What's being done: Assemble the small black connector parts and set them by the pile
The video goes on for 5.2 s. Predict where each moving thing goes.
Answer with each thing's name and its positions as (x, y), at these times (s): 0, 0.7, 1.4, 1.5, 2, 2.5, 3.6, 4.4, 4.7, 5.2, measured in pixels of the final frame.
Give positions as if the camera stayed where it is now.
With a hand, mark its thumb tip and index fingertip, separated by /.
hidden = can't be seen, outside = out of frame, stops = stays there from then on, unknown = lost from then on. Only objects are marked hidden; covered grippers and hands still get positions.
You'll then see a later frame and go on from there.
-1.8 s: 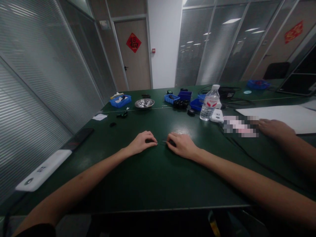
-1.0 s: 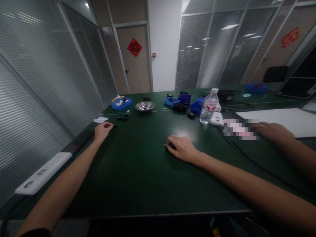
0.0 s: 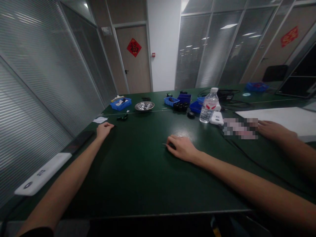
small black connector shell: hidden hidden hidden hidden hidden (111, 124) (112, 124) (123, 123) (157, 142) (163, 154)
left hand: (113, 126)/(112, 127) (117, 127)/(115, 128) (115, 127)/(115, 127) (115, 126)/(115, 127) (115, 127)/(116, 126) (113, 125)/(113, 122) (115, 126)/(115, 122) (125, 124)/(127, 121) (157, 146)/(160, 140) (162, 161)/(167, 155)

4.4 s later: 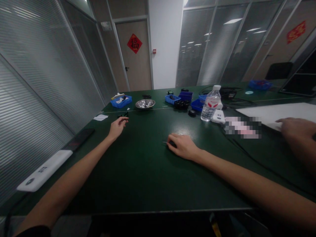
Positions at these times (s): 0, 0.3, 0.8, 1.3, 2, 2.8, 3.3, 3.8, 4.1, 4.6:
small black connector shell: (124, 120) (158, 140) (163, 153) (164, 154) (163, 154) (163, 150) (163, 150) (164, 151) (163, 149) (162, 149)
left hand: (126, 122)/(128, 119) (158, 144)/(161, 138) (163, 159)/(168, 153) (163, 159)/(168, 154) (163, 159)/(168, 154) (161, 155)/(166, 149) (161, 154)/(167, 147) (161, 153)/(167, 149) (162, 154)/(167, 145) (161, 154)/(167, 148)

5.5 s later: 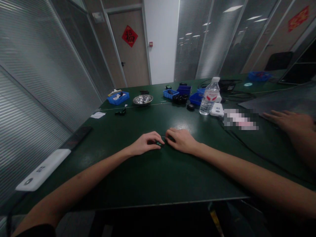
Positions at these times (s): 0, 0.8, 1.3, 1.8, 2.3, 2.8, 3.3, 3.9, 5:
left hand: (160, 148)/(164, 144) (160, 148)/(162, 144) (160, 148)/(164, 142) (159, 147)/(163, 142) (158, 148)/(165, 142) (160, 147)/(164, 141) (158, 142)/(159, 139) (159, 143)/(160, 139) (159, 143)/(162, 140)

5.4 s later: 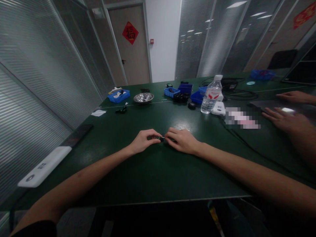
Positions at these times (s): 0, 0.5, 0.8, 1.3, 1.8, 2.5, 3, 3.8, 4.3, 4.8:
small black connector shell: (160, 139) (159, 139) (159, 140) (159, 140) (159, 140) (159, 140) (159, 139) (155, 133) (116, 118) (112, 120)
left hand: (160, 141)/(162, 138) (161, 143)/(163, 139) (161, 144)/(163, 139) (157, 138)/(162, 136) (156, 135)/(159, 132) (155, 136)/(156, 133) (161, 142)/(160, 139) (156, 135)/(156, 132) (120, 118)/(119, 117) (116, 120)/(112, 119)

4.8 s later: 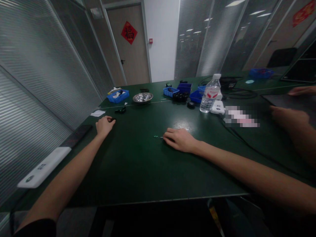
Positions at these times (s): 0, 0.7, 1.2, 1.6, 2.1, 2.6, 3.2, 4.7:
tiny green connector insert: (156, 136) (156, 136) (155, 134) (113, 117) hidden hidden hidden hidden
left hand: (115, 120)/(111, 119) (156, 138)/(158, 135) (153, 135)/(154, 134) (113, 117)/(112, 117) (112, 119)/(111, 119) (112, 119)/(111, 120) (110, 120)/(110, 121) (112, 120)/(114, 119)

